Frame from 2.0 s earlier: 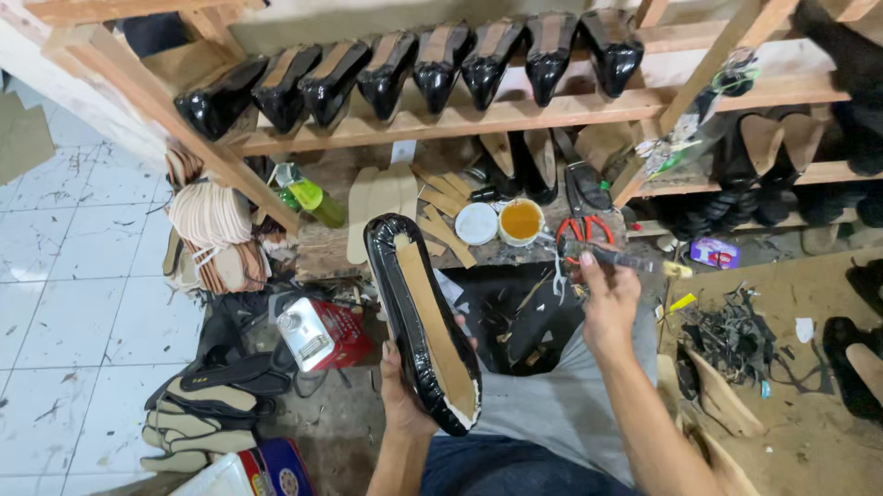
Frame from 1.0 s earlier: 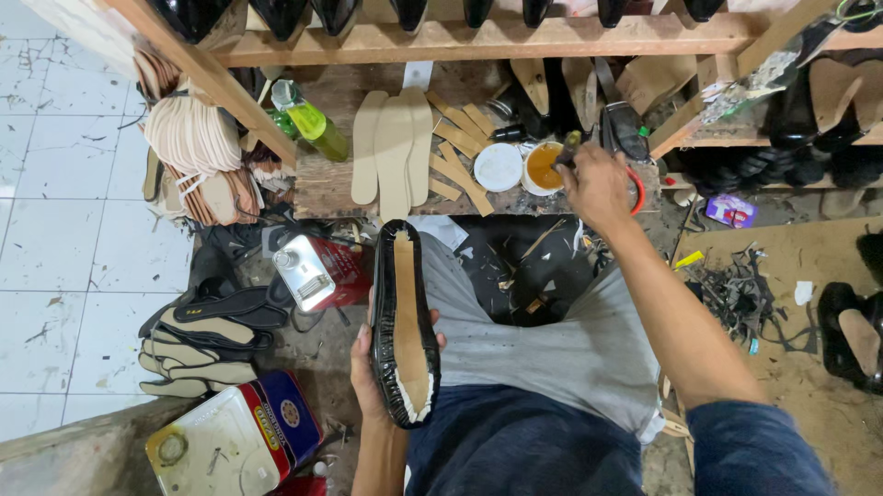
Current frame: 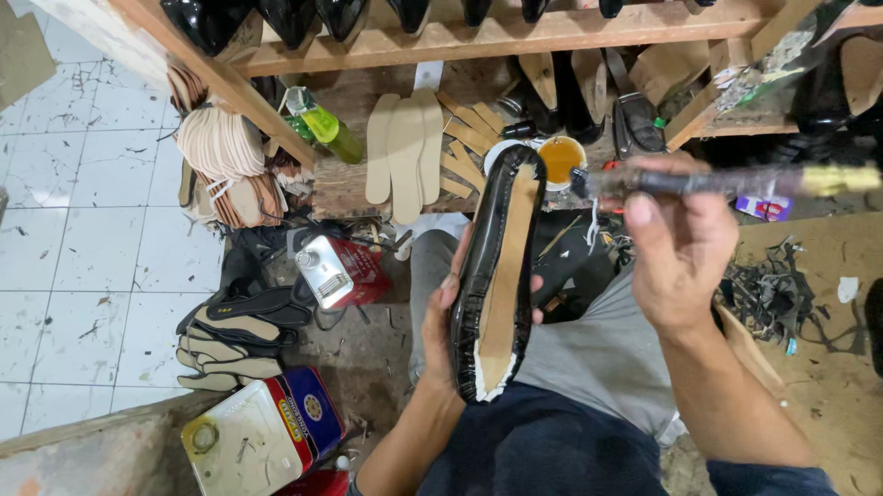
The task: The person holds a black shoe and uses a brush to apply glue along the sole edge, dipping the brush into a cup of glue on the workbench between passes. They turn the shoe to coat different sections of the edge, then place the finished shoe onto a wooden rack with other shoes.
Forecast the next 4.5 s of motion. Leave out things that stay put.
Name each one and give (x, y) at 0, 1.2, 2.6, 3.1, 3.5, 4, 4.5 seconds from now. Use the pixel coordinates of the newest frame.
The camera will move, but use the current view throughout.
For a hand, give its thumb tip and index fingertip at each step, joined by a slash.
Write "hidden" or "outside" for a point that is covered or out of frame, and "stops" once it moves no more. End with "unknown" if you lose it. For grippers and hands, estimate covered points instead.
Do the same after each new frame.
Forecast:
glossy black shoe with tan underside: (499, 273) (534, 267) (524, 260) (524, 254) (520, 253) (519, 252) (526, 257)
dark glue brush with yellow handle tip: (724, 182) (645, 278) (602, 340) (595, 353) (572, 409) (592, 327) (610, 255)
left hand: (445, 284)/(472, 224) (478, 293)/(494, 213) (468, 290)/(485, 212) (469, 284)/(487, 209) (465, 282)/(485, 207) (472, 278)/(482, 208) (472, 285)/(492, 212)
right hand: (643, 216)/(646, 188) (578, 251)/(590, 233) (558, 299)/(553, 268) (557, 315)/(547, 283) (538, 345)/(525, 325) (530, 348)/(521, 315) (543, 292)/(545, 268)

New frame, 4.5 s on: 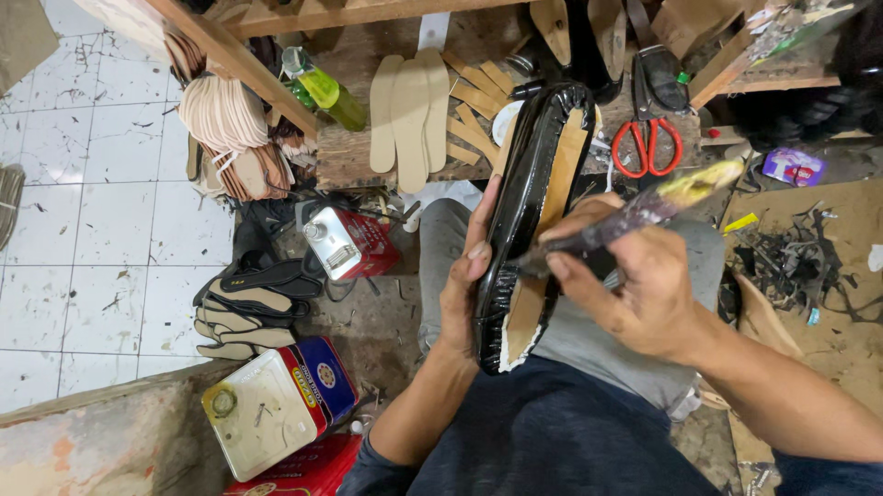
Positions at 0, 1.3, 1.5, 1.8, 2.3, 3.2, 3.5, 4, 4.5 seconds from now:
glossy black shoe with tan underside: (534, 225) (539, 249) (535, 253) (516, 249) (463, 284) (507, 219) (522, 204) (530, 202) (533, 204)
dark glue brush with yellow handle tip: (624, 220) (703, 125) (713, 111) (607, 144) (588, 113) (636, 226) (636, 261) (628, 288) (616, 316)
left hand: (477, 253)/(499, 178) (476, 280)/(511, 194) (475, 281)/(514, 193) (461, 260)/(490, 197) (418, 293)/(440, 246) (457, 234)/(473, 180) (477, 224)/(486, 162) (484, 222)/(500, 157) (485, 215)/(499, 160)
right hand: (552, 260)/(553, 235) (612, 168)/(620, 154) (620, 147)/(626, 144) (579, 202)/(581, 183) (582, 134)/(594, 127) (571, 229)/(573, 208) (555, 248)/(562, 220) (552, 259)/(560, 240) (546, 294)/(546, 259)

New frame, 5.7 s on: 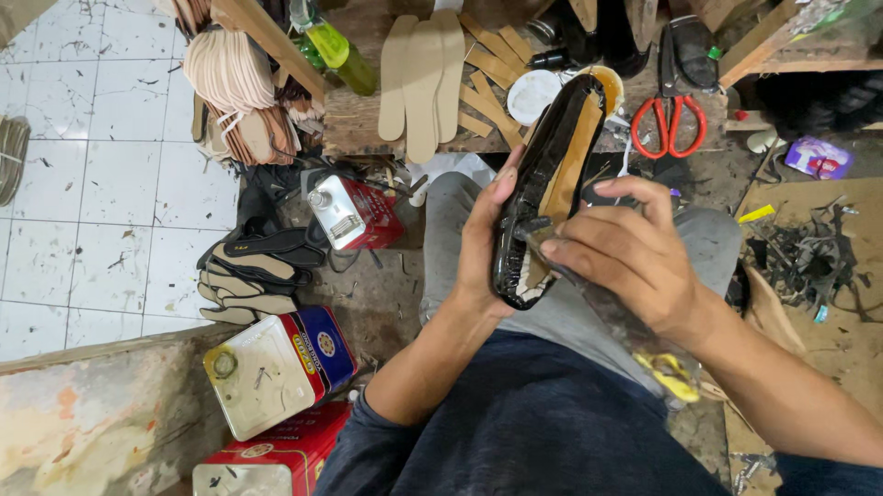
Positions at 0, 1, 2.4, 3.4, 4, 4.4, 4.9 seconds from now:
glossy black shoe with tan underside: (549, 190) (568, 244) (440, 255) (563, 189) (564, 192) stops
dark glue brush with yellow handle tip: (607, 306) (701, 128) (632, 82) (727, 248) (716, 278) (681, 320) (684, 309)
left hand: (503, 176)/(536, 141) (521, 333)/(527, 193) (470, 279)/(400, 238) (593, 241)/(522, 199) (593, 243)/(529, 187) (593, 249)/(530, 184) (592, 248)/(530, 179)
right hand: (566, 281)/(551, 252) (699, 113)/(659, 121) (617, 111)/(636, 103) (613, 237)/(624, 211) (606, 241)/(613, 218) (578, 256)/(595, 238) (581, 251)/(599, 230)

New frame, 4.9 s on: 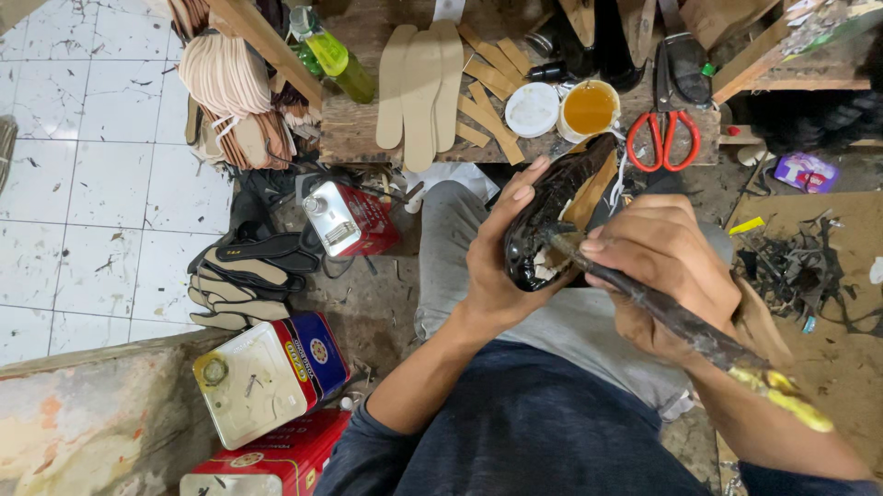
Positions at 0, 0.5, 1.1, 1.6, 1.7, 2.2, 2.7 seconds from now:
glossy black shoe with tan underside: (559, 211) (560, 215) (560, 228) (558, 230) (558, 232) (555, 235) (553, 255)
dark glue brush with yellow handle tip: (683, 327) (676, 346) (661, 339) (654, 342) (666, 334) (643, 346) (641, 327)
left hand: (589, 262)/(529, 194) (590, 265)/(531, 192) (589, 281)/(534, 193) (587, 293)/(539, 190) (588, 293)/(540, 191) (582, 299)/(540, 186) (565, 299)/(535, 189)
right hand: (580, 266)/(599, 246) (573, 278)/(587, 260) (590, 307)/(585, 254) (578, 283)/(575, 256) (584, 279)/(585, 251) (582, 290)/(570, 260) (579, 266)/(578, 234)

